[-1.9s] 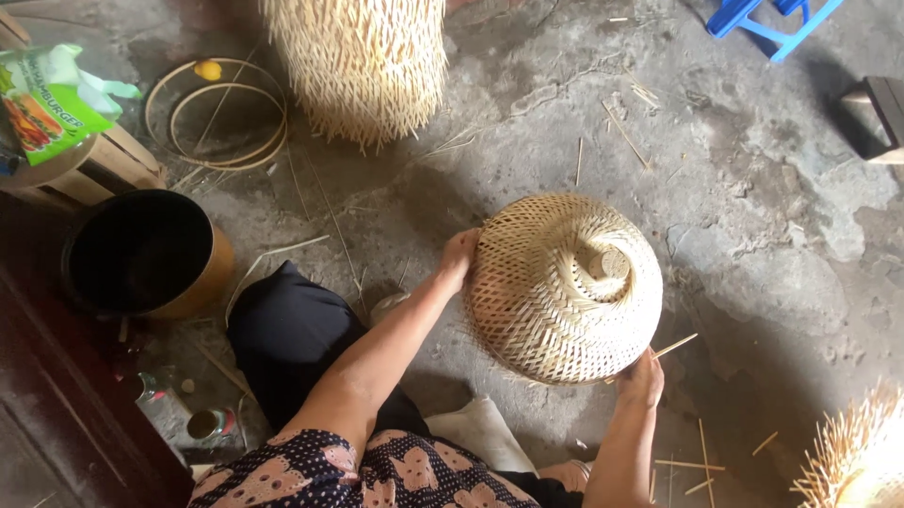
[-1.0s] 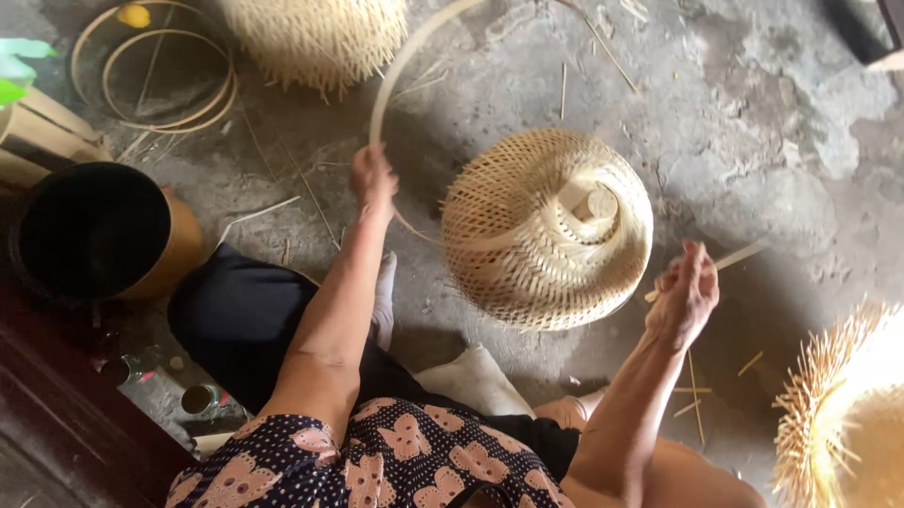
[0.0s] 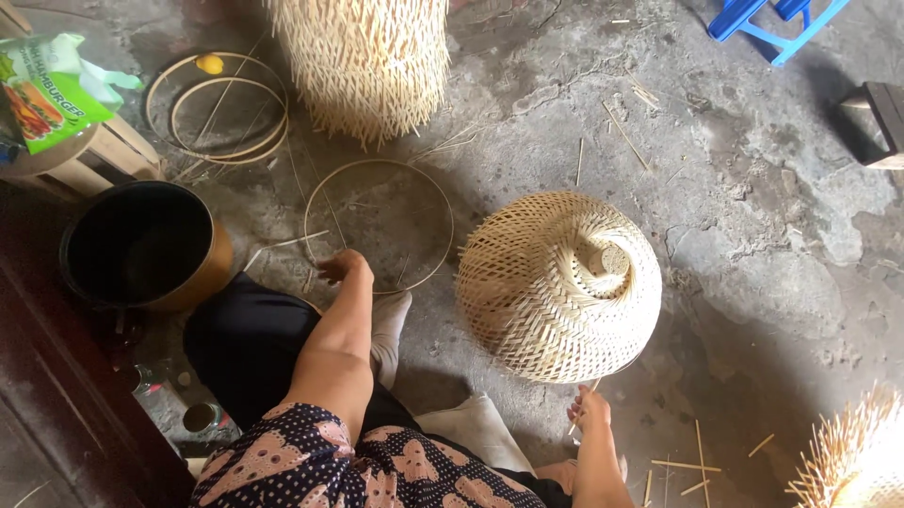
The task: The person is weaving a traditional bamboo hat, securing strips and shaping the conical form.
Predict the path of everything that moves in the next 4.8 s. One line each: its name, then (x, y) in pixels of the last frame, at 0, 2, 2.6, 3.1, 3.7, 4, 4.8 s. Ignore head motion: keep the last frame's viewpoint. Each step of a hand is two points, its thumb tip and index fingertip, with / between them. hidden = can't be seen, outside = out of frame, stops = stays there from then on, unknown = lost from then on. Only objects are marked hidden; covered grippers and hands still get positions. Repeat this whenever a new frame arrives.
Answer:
woven conical bamboo hat: (559, 286) (582, 280) (569, 286) (579, 270) (559, 285) (559, 285) (577, 268)
large bamboo hoop: (379, 227) (405, 218) stops
short flat bamboo stick: (583, 406) (550, 398) stops
left hand: (335, 258)/(312, 263) (607, 323)/(593, 239) (591, 285)/(586, 233) (626, 326)/(610, 235) (615, 365)/(647, 325) (606, 365)/(637, 328) (579, 259)/(596, 242)
right hand: (579, 386)/(578, 387) (648, 218)/(643, 215) (624, 306)/(657, 272) (628, 286)/(666, 246) (653, 281)/(665, 255) (654, 283)/(663, 254) (716, 306)/(727, 294)

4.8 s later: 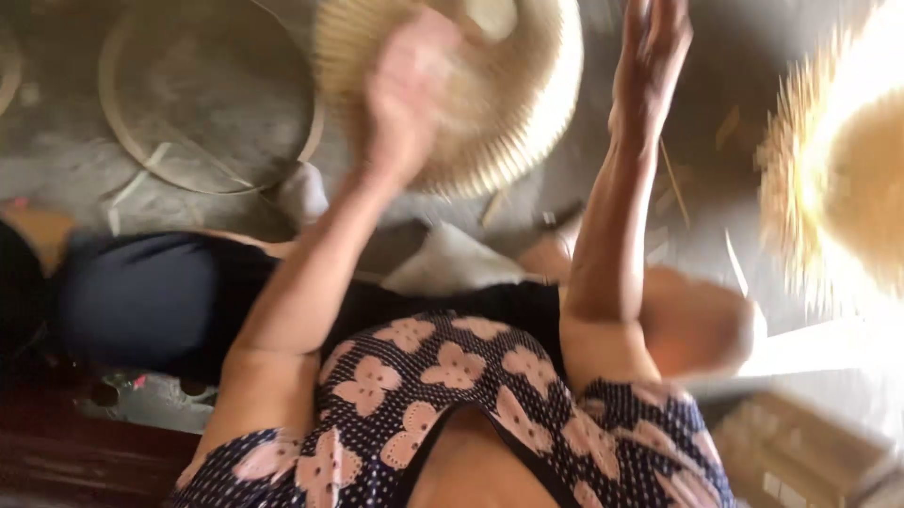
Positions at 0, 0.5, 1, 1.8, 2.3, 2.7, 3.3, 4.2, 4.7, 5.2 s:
woven conical bamboo hat: (449, 71) (449, 70) (473, 81) (456, 20) (436, 54) (438, 51) (448, 26) (461, 78) (462, 77) (463, 24)
left hand: (432, 65)/(442, 27) (422, 43)/outside (400, 26)/(386, 26) (454, 122)/(443, 127) (438, 127)/(430, 131) (446, 123)/(434, 131) (308, 58)/(315, 57) (391, 94)/(383, 96) (382, 93)/(374, 93) (412, 108)/(405, 103)
right hand: (624, 36)/(635, 8) (629, 61)/(648, 34) (608, 86)/(630, 53) (513, 86)/(569, 24) (500, 89)/(550, 28) (504, 87)/(552, 27) (591, 80)/(583, 77) (591, 74)/(605, 44) (567, 73)/(594, 40) (566, 69)/(602, 33)

